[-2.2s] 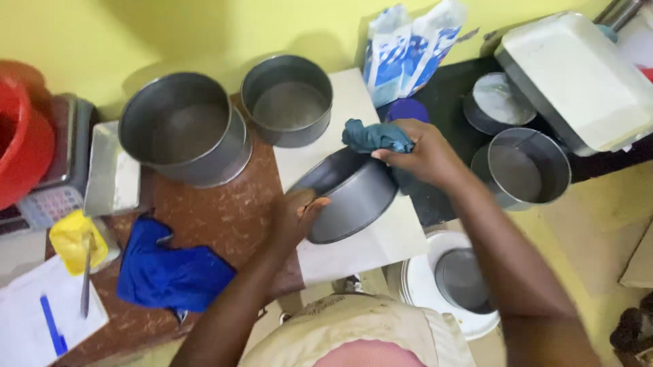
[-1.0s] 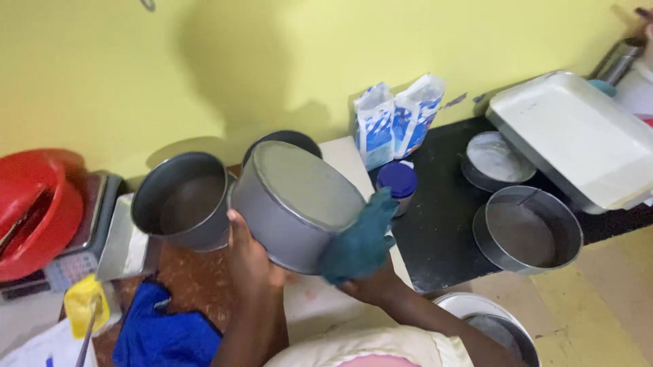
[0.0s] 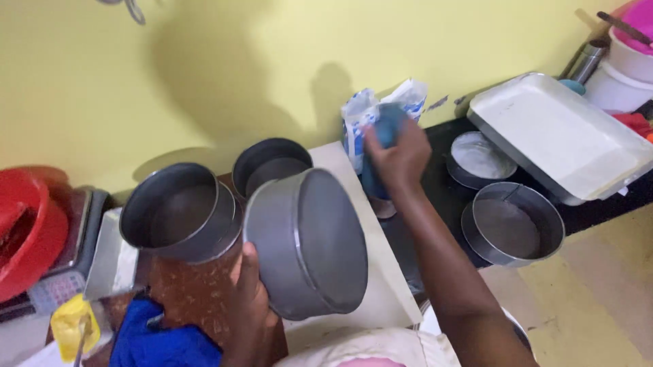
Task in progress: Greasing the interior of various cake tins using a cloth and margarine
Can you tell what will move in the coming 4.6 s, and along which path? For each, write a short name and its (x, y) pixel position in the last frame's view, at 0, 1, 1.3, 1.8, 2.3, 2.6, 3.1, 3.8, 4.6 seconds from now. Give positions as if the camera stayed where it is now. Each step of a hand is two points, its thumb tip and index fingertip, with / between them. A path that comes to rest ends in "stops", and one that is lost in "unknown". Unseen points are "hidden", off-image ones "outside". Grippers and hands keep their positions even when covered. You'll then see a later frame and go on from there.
teal cloth: (383, 138) (345, 196) (392, 181) (403, 187) (306, 257) (317, 248) (318, 245) (329, 290) (341, 341)
large round grey cake tin: (305, 245) (305, 219) (316, 231) (315, 213) (346, 268) (338, 276) (335, 271) (334, 276) (334, 276)
left hand: (245, 247)/(268, 234) (322, 258)/(303, 266) (353, 312)/(318, 319) (264, 243)/(274, 232) (297, 264)/(281, 237) (295, 282)/(278, 252) (297, 285)/(283, 245) (303, 249)/(312, 215) (306, 274)/(297, 232)
right hand: (360, 137)/(381, 129) (351, 230)/(333, 188) (395, 150)/(361, 140) (432, 165)/(404, 158) (301, 289)/(299, 257) (314, 257)/(323, 231) (317, 259)/(323, 237) (297, 298)/(297, 290) (315, 319)/(326, 321)

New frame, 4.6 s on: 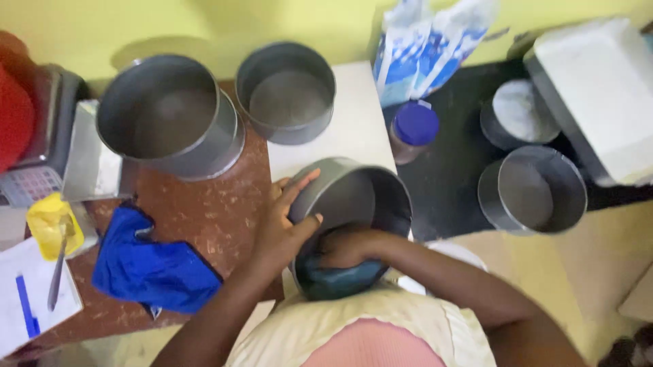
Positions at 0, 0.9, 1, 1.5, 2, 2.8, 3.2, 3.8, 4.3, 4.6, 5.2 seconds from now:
teal cloth: (337, 277) (514, 235) (514, 258) (464, 361) (413, 322) outside (367, 340) (282, 331) (322, 311) (266, 285) (150, 260)
large round grey cake tin: (350, 224) (280, 87) (280, 83) (276, 86) stops
smaller round grey cake tin: hidden (459, 291) (459, 291) (459, 291) (462, 292) (493, 326) (351, 243) (131, 317) outside outside outside
left hand: (318, 217)/(314, 169) (263, 114)/(260, 108) (262, 104)/(259, 97) (261, 127)/(240, 120) (331, 214)/(311, 185) (273, 272)/(270, 242) (260, 329)/(236, 259) (120, 344)/(79, 326) (9, 357)/outside (11, 350)/outside outside
right hand: (314, 254)/(324, 256) (555, 221)/(514, 203) (557, 243)/(518, 225) (483, 352)/(473, 358) (431, 305)/(416, 307) (457, 342)/(445, 347) (383, 300)/(381, 311) (255, 294)/(264, 295) (306, 270)/(309, 276) (238, 249)/(246, 246) (88, 233)/(94, 199)

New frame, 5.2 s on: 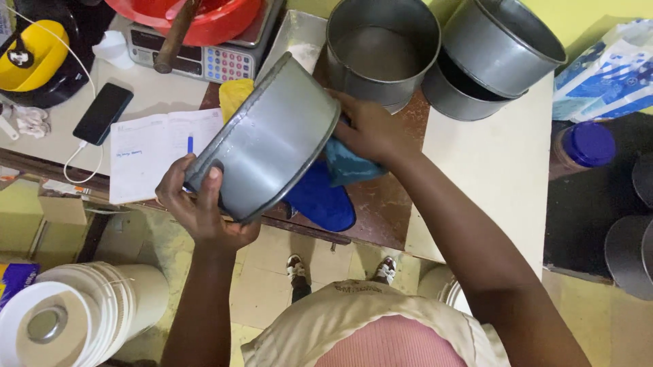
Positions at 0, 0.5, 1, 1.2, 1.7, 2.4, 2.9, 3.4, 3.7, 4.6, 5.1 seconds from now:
teal cloth: (350, 163) (352, 174) (379, 207) (387, 192) (382, 216) (376, 245) (461, 215) (432, 211) (400, 203) (408, 200) (416, 222)
smaller round grey cake tin: (263, 138) (274, 138) (348, 179) (390, 182) (425, 179) (431, 178) (427, 176) (430, 173) (429, 173) (431, 175) (441, 172)
left hand: (257, 197)/(210, 169) (284, 217)/(229, 173) (337, 187)/(312, 148) (385, 178)/(378, 140) (449, 174)/(476, 142) (467, 173)/(491, 145) (468, 158)/(485, 140) (479, 162)/(495, 141) (473, 163)/(490, 143) (485, 163)/(494, 145) (457, 171)/(481, 116)
right hand: (325, 119)/(327, 94) (337, 128)/(343, 102) (380, 173)/(388, 174) (381, 196)/(397, 181) (399, 188)/(398, 176) (383, 207)/(383, 200) (411, 186)/(412, 187) (446, 179)/(451, 166) (401, 202)/(409, 184) (386, 232)/(394, 203) (404, 209)/(409, 192)

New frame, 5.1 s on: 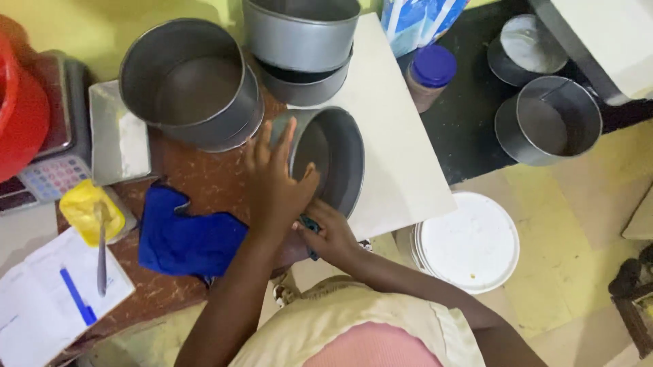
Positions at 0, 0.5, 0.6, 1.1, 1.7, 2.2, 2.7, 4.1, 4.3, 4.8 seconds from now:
teal cloth: (310, 228) (323, 217) (323, 216) (331, 168) (312, 183) (318, 175) (320, 192) (317, 195) (316, 190) (315, 211)
smaller round grey cake tin: (316, 163) (336, 156) (333, 153) (329, 176) (333, 175) (337, 177) (347, 171) (340, 190) (340, 189) (342, 184)
left hand: (310, 168)/(292, 113) (318, 169)/(321, 120) (306, 174)/(304, 129) (286, 193)/(272, 162) (289, 192)/(277, 160) (290, 195)/(280, 158) (294, 181)/(287, 173) (291, 175)/(293, 155) stops
right hand: (292, 224)/(289, 204) (306, 225)/(305, 201) (310, 224)/(312, 202) (337, 192)/(333, 158) (310, 203)/(296, 196) (320, 166)/(328, 153) (307, 177)/(308, 165) (312, 195)/(340, 166) (313, 193)/(338, 152) (304, 199)/(304, 178)

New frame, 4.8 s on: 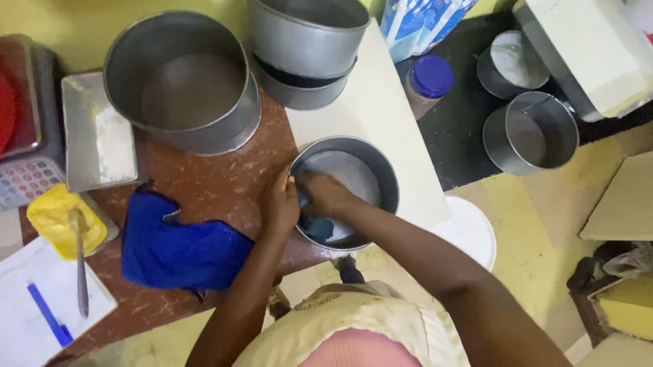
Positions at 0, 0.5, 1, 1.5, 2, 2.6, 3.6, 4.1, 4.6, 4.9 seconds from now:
teal cloth: (314, 219) (328, 192) (327, 176) (306, 192) (306, 170) (341, 231) (441, 82) (411, 130) (436, 125) (427, 140)
smaller round grey cake tin: (343, 193) (341, 192) (341, 194) (344, 194) (345, 190) (344, 188) (403, 189) (402, 183) (414, 170) (413, 185)
left hand: (292, 178)/(291, 161) (291, 181)/(291, 162) (289, 180)/(291, 161) (293, 168)/(291, 156) (292, 176)/(296, 153) (294, 173)/(298, 149) (370, 164)/(355, 196) (379, 137)/(378, 167) (390, 142)/(379, 174) (408, 133)/(394, 161)
right hand: (304, 207)/(303, 185) (341, 181)/(343, 164) (333, 166)/(340, 159) (301, 191)/(305, 171) (323, 183)/(321, 179) (348, 260)/(333, 227) (444, 115)/(434, 95) (418, 159)/(423, 149) (440, 132)/(429, 122) (439, 147)/(434, 129)

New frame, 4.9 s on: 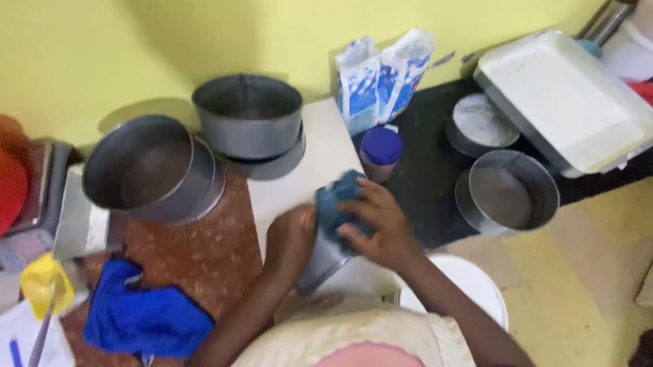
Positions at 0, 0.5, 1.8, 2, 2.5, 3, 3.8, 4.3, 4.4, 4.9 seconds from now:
teal cloth: (339, 206) (362, 186) (333, 241) (311, 209) (298, 218) (382, 221) (357, 182) (421, 156) (432, 149) (345, 192)
smaller round grey cake tin: (326, 250) (335, 234) (317, 224) (326, 225) (327, 232) (324, 214) (316, 220) (358, 224) (347, 208) (343, 215)
left hand: (316, 201)/(310, 225) (294, 220)/(298, 243) (259, 214)/(271, 218) (267, 209)/(283, 213) (266, 211)/(283, 218) (270, 218)/(281, 211) (323, 235)/(306, 251) (314, 269)/(281, 220) (277, 223)/(272, 196) (302, 232)/(277, 193)
right hand: (349, 212)/(347, 194) (362, 191)/(361, 178) (331, 262)/(337, 242) (311, 241)/(312, 208) (307, 232)/(307, 207) (380, 231)/(390, 214) (355, 182)/(353, 169) (408, 148)/(391, 151) (428, 141)/(410, 142) (345, 235)/(359, 184)

